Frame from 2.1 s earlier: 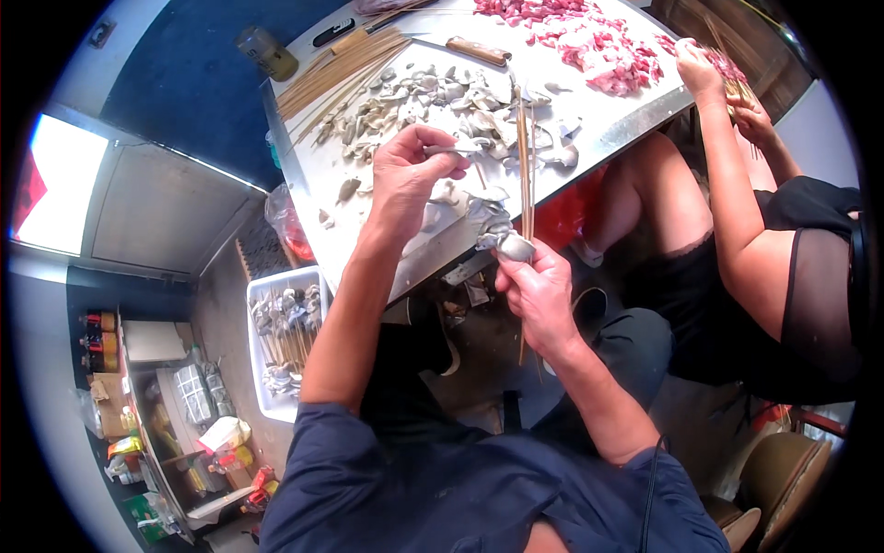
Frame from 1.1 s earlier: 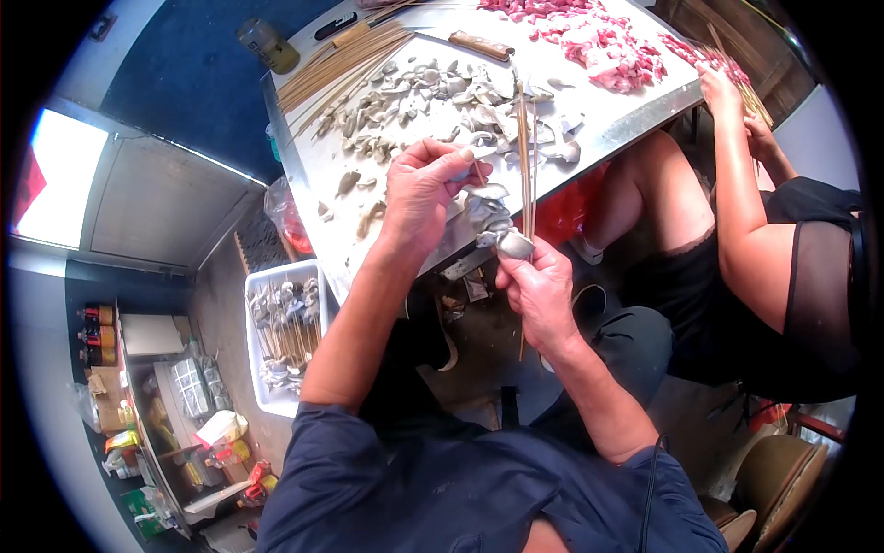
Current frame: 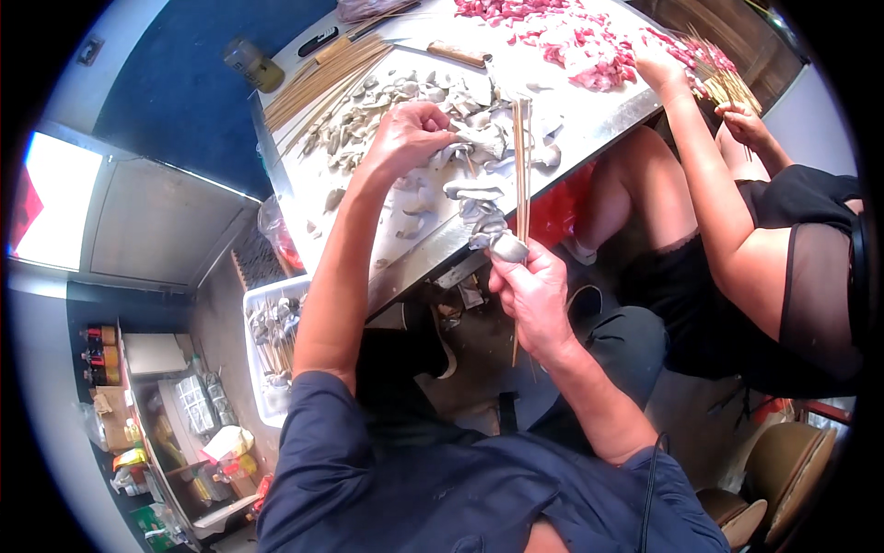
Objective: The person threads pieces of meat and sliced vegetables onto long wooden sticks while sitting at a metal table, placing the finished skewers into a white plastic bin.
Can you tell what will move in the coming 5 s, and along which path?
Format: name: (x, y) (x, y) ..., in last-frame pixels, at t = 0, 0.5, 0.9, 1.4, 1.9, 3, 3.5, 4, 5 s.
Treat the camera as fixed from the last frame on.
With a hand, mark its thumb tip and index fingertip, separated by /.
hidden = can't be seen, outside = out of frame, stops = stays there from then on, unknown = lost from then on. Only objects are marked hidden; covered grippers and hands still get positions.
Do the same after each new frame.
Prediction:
grey oyster mushroom slice: (460, 135) (410, 139) (441, 164) (450, 179) (469, 185) stops
grey oyster mushroom slice: hidden hidden hidden hidden hidden (449, 127) (463, 146) (446, 140) (468, 158)
left hand: (454, 137)/(446, 133) (422, 127)/(417, 132) (441, 141)/(438, 148) (459, 156)/(450, 161) (451, 126)/(455, 121) (447, 135)/(443, 126) (454, 147)/(460, 135) (452, 139)/(450, 125) (456, 152)/(450, 148)

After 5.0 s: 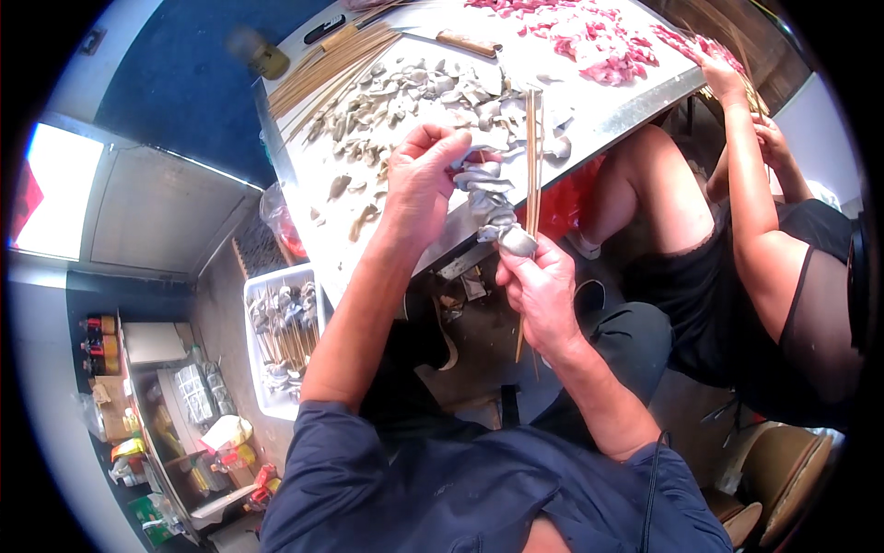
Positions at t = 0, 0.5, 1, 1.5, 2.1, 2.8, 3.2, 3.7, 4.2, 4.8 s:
bunch of wooden skewers: (533, 217) (537, 218) (531, 215) (519, 216) (491, 271) (454, 317) (461, 311) (472, 305) (483, 308) (482, 308)
skewer loaded with mushrooms: (499, 218) (505, 219) (493, 205) (462, 194) (385, 208) (354, 239) (361, 232) (365, 230) (398, 232) (404, 242)
grey oyster mushroom slice: (475, 147) (488, 175) hidden hidden hidden hidden hidden hidden hidden hidden
left hand: (464, 139)/(457, 136) (487, 167)/(478, 165) (478, 160)/(468, 156) (442, 179)/(452, 185) (364, 195)/(368, 177) (355, 222)/(352, 209) (360, 221)/(357, 204) (360, 225)/(358, 207) (400, 238)/(402, 216) (399, 241)/(406, 218)
right hand: (507, 246)/(503, 250) (513, 246)/(512, 251) (510, 237)/(500, 238) (507, 244)/(496, 237) (487, 303)/(480, 304) (463, 354)/(458, 338) (463, 347)/(463, 339) (465, 336)/(466, 330) (472, 334)/(471, 333) (471, 333)/(468, 338)

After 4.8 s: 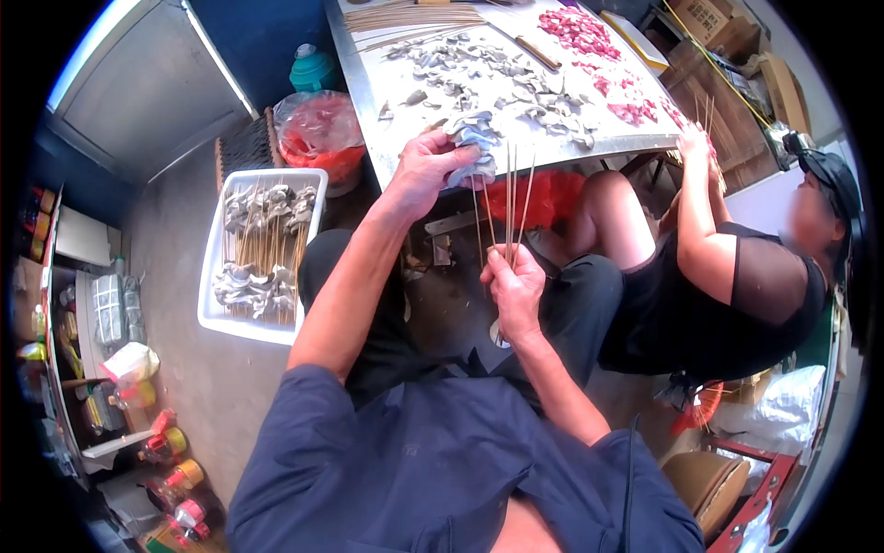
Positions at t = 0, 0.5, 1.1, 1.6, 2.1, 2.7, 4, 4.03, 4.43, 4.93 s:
bunch of wooden skewers: (511, 231) (514, 215) (513, 221) (500, 228) (504, 229) (511, 217) (518, 258) (519, 259) (487, 263) (466, 299)
skewer loaded with mushrooms: (472, 155) (476, 146) (472, 152) (456, 167) (465, 178) (483, 202) (439, 179) (430, 178) (437, 230) (446, 250)
left hand: (476, 149)/(480, 139) (478, 156)/(479, 130) (444, 118)/(444, 105) (442, 130)/(443, 126) (460, 140)/(459, 139) (474, 172)/(475, 166) (445, 164)/(434, 133) (435, 158)/(423, 129) (436, 208)/(430, 183) (467, 272)/(442, 217)
right hand: (495, 252)/(490, 256) (496, 237)/(491, 240) (493, 242)/(488, 244) (486, 249)/(481, 249) (485, 251)/(481, 252) (491, 233)/(490, 237) (506, 263)/(489, 273) (506, 263)/(490, 273) (475, 265)/(465, 272) (460, 296)/(457, 298)

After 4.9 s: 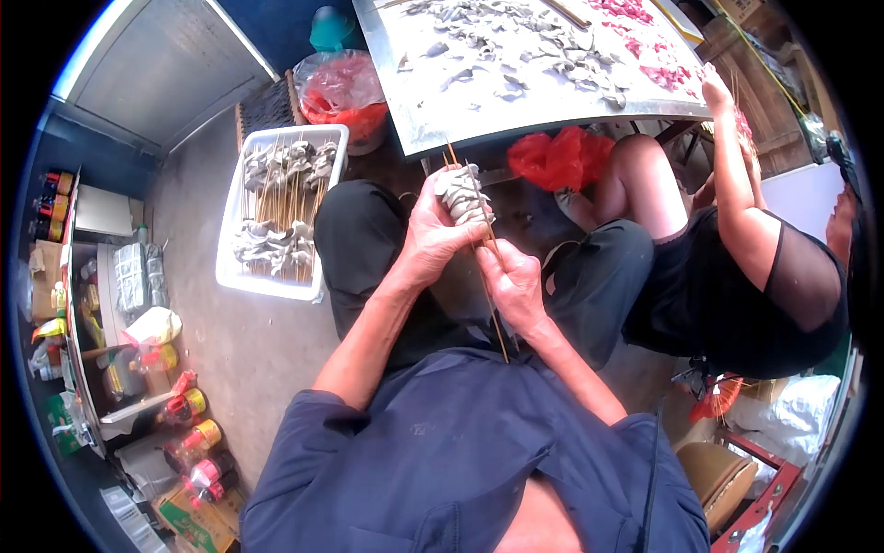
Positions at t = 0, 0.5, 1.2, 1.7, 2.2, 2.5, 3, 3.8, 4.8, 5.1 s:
bunch of wooden skewers: (488, 256) (491, 252) (480, 236) (459, 222) (435, 228) (458, 230) (459, 235) (459, 235) (529, 222) (513, 261)
skewer loaded with mushrooms: (468, 203) (461, 201) (459, 226) (425, 205) (253, 222) (288, 243) (300, 244) (290, 232) hidden hidden
left hand: (488, 225)/(464, 169) (483, 224)/(462, 171) (444, 188)/(460, 194) (409, 172)/(415, 161) (232, 214)/(234, 202) (274, 251)/(279, 243) (294, 276)/(297, 268) (314, 243)/(297, 236) (313, 177)/(309, 170) (341, 165)/(340, 157)
right hand: (481, 252)/(478, 254) (480, 262)/(479, 268) (459, 246)/(456, 258) (437, 245)/(435, 254) (424, 262)/(425, 269) (444, 255)/(444, 262) (448, 258)/(448, 267) (450, 253)/(451, 267) (505, 220)/(499, 226) (483, 273)/(480, 281)

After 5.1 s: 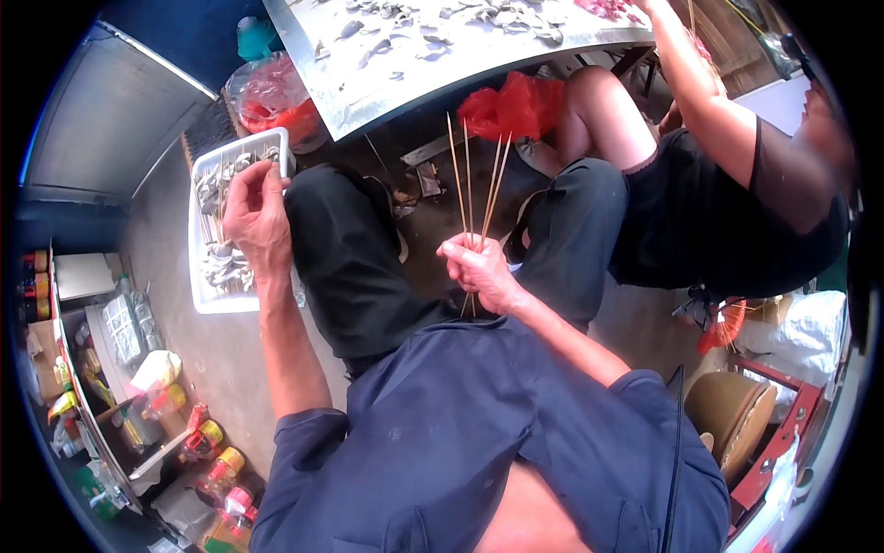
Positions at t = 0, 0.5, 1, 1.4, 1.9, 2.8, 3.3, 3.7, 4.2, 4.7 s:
bunch of wooden skewers: (475, 224) (412, 184) (420, 89) (476, 41) (544, 39) (514, 48) (511, 50) (473, 59) (469, 59) (463, 61)
curved grey oyster mushroom slice: hidden hidden hidden hidden hidden (449, 20) outside outside outside outside
left hand: (274, 170)/(272, 162) (452, 178)/(455, 165) (379, 37)/(403, 37) (395, 18)/(394, 11) (460, 1)/outside (434, 20)/(444, 14) (433, 1)/outside outside outside outside
right hand: (446, 243)/(445, 252) (416, 243)/(415, 253) (444, 118)/(434, 130) (483, 74)/(477, 73) (534, 60)/(536, 61) (508, 68)/(510, 71) (500, 72)/(508, 76) (482, 86)/(485, 94) (475, 93)/(484, 95) (471, 96)/(481, 99)

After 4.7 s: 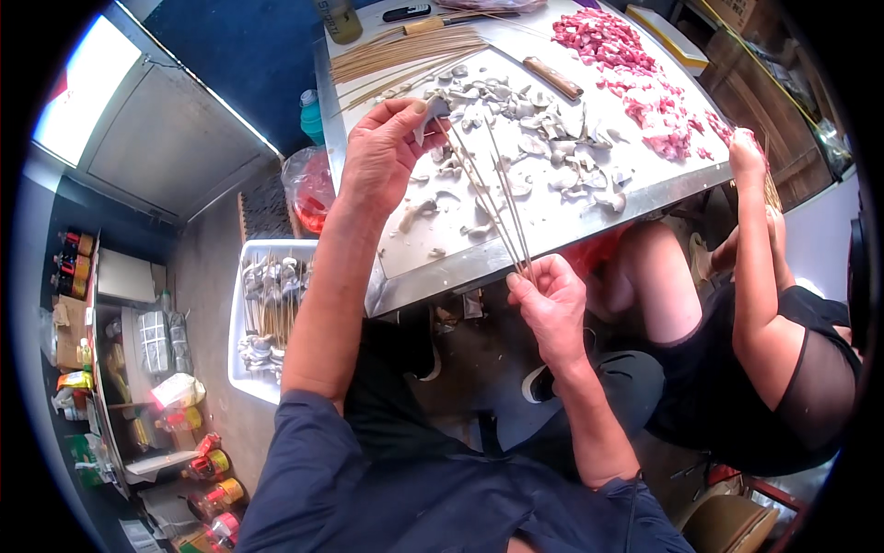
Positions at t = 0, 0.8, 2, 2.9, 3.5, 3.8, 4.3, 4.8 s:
bunch of wooden skewers: (512, 232) (535, 233) (530, 235) (533, 232) (532, 235) (530, 234) (535, 235) (555, 231)
curved grey oyster mushroom slice: (432, 113) (482, 156) (487, 205) (489, 204) (487, 207) (484, 208) (491, 210) (517, 202)
small oyster mushroom slice: hidden hidden (454, 132) (454, 124) (447, 118) (443, 114) (463, 124) (513, 179)
left hand: (416, 105)/(422, 103) (477, 155)/(474, 154) (464, 133)/(461, 126) (460, 125)/(456, 118) (448, 119)/(445, 115) (445, 119)/(439, 110) (456, 126)/(451, 117) (511, 172)/(514, 173)
right hand: (514, 277)/(524, 281) (533, 268)/(533, 271) (524, 268)/(523, 268) (524, 270)/(524, 271) (523, 271)/(524, 274) (521, 271)/(522, 274) (523, 272)/(524, 275) (536, 265)/(536, 268)

